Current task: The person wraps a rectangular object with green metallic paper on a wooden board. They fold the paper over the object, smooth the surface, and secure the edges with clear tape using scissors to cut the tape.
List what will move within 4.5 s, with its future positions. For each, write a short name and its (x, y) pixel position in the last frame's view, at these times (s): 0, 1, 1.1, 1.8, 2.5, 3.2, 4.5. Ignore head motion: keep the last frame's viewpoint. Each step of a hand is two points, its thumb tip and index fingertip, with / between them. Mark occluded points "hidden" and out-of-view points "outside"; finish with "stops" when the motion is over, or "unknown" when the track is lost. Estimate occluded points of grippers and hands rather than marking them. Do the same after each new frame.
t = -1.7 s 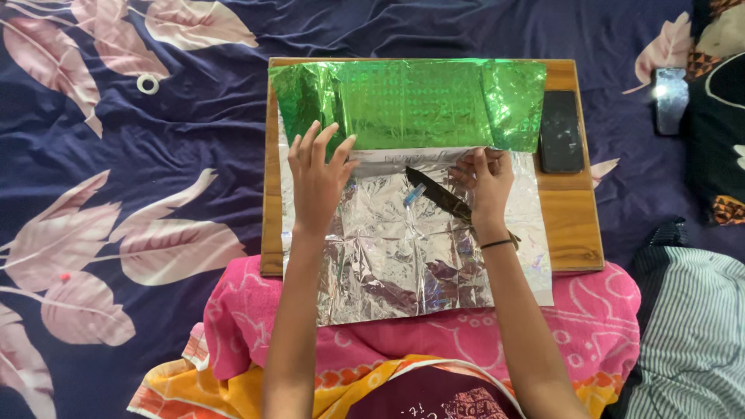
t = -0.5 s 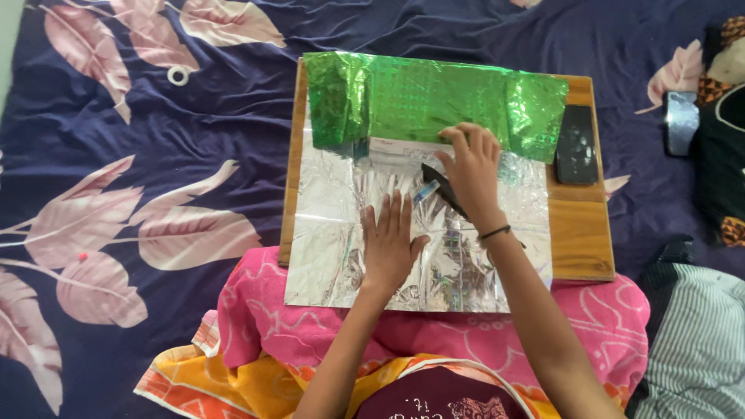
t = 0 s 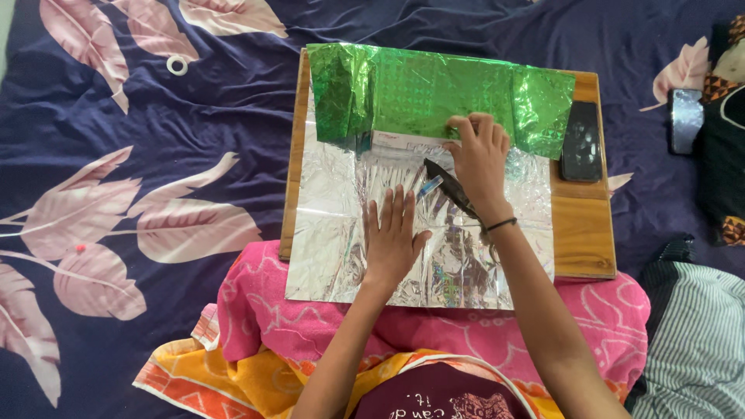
scissors with brass handles: (460, 198) (460, 198) (460, 198) (492, 218) (601, 241) (601, 231) (630, 246)
small blue and white tape roll: (430, 186) (572, 195) (580, 198) (589, 211) stops
left hand: (429, 232)/(407, 193) (427, 228)/(404, 189) (428, 227)/(405, 189) (425, 229)/(404, 191) (426, 229)/(404, 192) (426, 232)/(406, 194) (345, 274)/(347, 267)
right hand: (443, 146)/(452, 123) (565, 205)/(576, 200) (574, 214)/(584, 204) (490, 235)/(497, 211) (585, 255)/(608, 251) (577, 238)/(602, 236) (567, 285)/(562, 274)

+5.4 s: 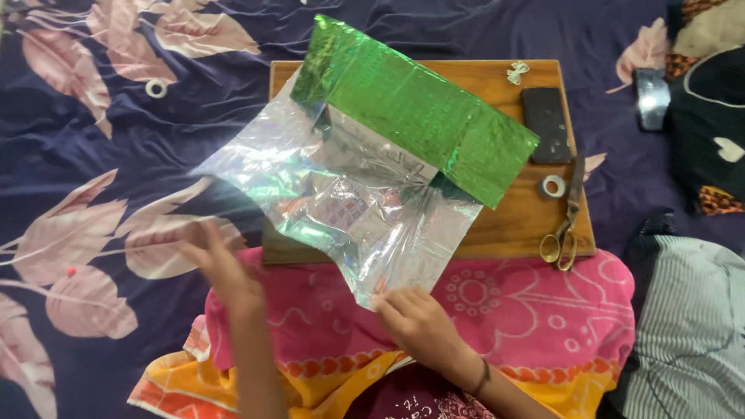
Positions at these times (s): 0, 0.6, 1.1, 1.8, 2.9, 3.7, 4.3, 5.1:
green and silver metallic wrapping paper: (370, 163) (352, 189) (335, 177) (388, 139) (401, 144) (404, 150) (396, 172) (384, 174)
left hand: (208, 229)/(188, 232) (326, 267)/(318, 259) (239, 187)/(211, 151) (334, 57)/(343, 51) (323, 117)/(284, 57) (287, 98)/(245, 45) (238, 185)/(234, 166) (348, 207)/(392, 178)
right hand: (385, 316)/(377, 304) (428, 113)/(435, 78) (416, 179)/(448, 150) (372, 250)/(393, 200) (536, 98)/(533, 91) (534, 136)/(531, 135) (515, 208)/(506, 200) (513, 221)/(504, 203)

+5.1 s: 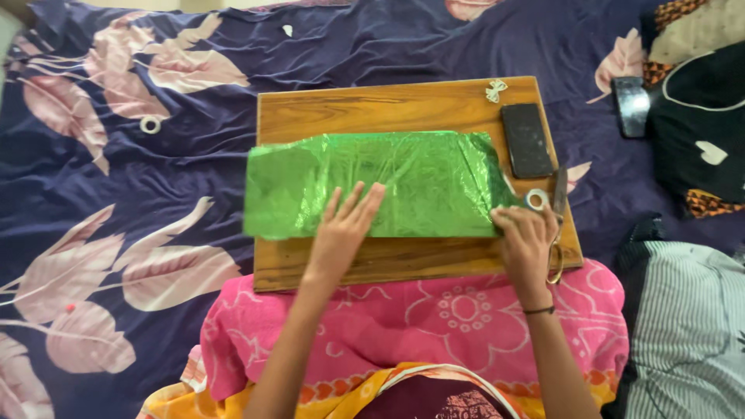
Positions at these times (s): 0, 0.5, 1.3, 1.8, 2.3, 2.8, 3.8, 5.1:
green and silver metallic wrapping paper: (378, 186) (380, 183) (373, 188) (369, 188) (350, 194) (362, 188) (356, 181) (358, 178)
left hand: (343, 218)/(385, 190) (338, 200)/(365, 177) (334, 200)/(359, 177) (335, 203)/(356, 178) (362, 231)/(368, 197) (357, 221)/(372, 182) (362, 210)/(372, 180) (370, 218)/(370, 227)
right hand: (504, 231)/(494, 213) (510, 214)/(515, 209) (515, 213)/(519, 207) (493, 238)/(516, 227) (424, 225)/(398, 189) (439, 208)/(414, 179) (441, 203)/(414, 184) (435, 210)/(432, 212)

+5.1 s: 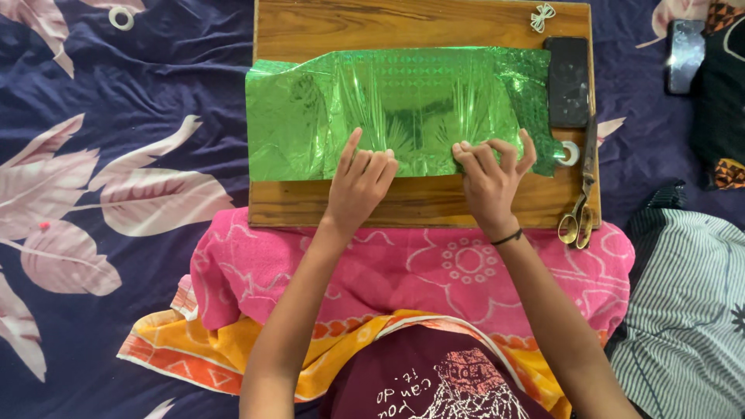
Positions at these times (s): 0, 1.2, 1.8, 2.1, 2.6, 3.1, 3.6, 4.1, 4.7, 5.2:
green and silver metallic wrapping paper: (399, 114) (400, 98) stops
small blue and white tape roll: (567, 152) (575, 164) (454, 198) (440, 190) (431, 191) (439, 178) (434, 200) (432, 224) (436, 211) (433, 213)
left hand: (384, 153)/(384, 164) (459, 267)/(467, 242) (446, 209)/(451, 180) (432, 192)/(440, 172) (426, 202)/(429, 172) (430, 186)/(435, 162) (431, 214)/(432, 180) (428, 237)/(439, 205) (438, 226)/(436, 194) (435, 230)/(429, 193)
right hand: (460, 150)/(457, 153) (567, 179)/(577, 173) (451, 216)/(460, 206) (438, 198)/(450, 183) (437, 183)/(431, 187) (448, 179)/(436, 179) (443, 193)/(432, 199) (442, 216)/(433, 219) (449, 205)/(442, 211) (444, 205)/(439, 213)

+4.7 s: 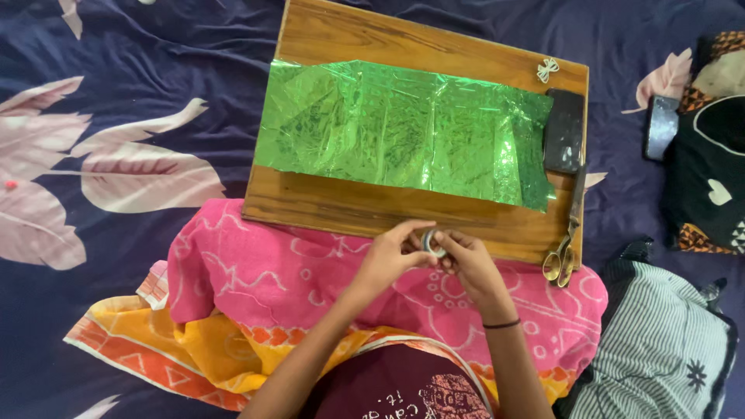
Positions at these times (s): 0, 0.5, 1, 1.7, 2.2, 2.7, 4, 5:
small blue and white tape roll: (434, 243) (431, 245) (434, 244) (444, 237) (440, 236) (449, 240) (436, 225) (439, 236)
left hand: (434, 259)/(435, 226) (432, 262)/(430, 225) (428, 257)/(423, 229) (435, 249)/(444, 217) (433, 245)/(434, 216) (437, 253)/(449, 217) (415, 231)/(420, 218) (417, 235)/(416, 230)
right hand: (444, 237)/(436, 242) (440, 237)/(433, 244) (435, 234)/(430, 240) (447, 229)/(442, 232) (445, 224)/(439, 233) (452, 229)/(446, 235) (435, 237)/(444, 226) (436, 252)/(443, 215)

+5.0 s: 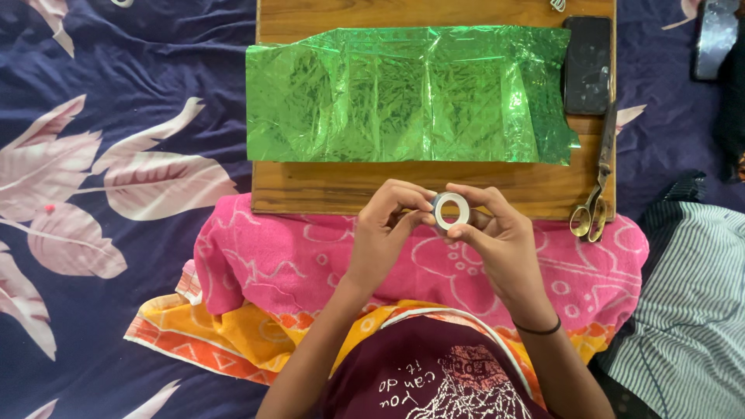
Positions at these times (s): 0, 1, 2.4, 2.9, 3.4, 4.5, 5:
small blue and white tape roll: (451, 211) (456, 217) (472, 197) (488, 204) (482, 210) (486, 203) (468, 199)
left hand: (426, 212)/(424, 207) (434, 219)/(430, 213) (464, 222)/(468, 180) (471, 228)/(484, 184) (464, 231)/(462, 203) (470, 228)/(476, 191) (459, 216)/(477, 175)
right hand: (448, 228)/(454, 187) (456, 235)/(462, 193) (483, 203)/(471, 200) (496, 203)/(485, 203) (493, 209)/(482, 209) (498, 202)/(480, 209) (482, 190)/(471, 189)

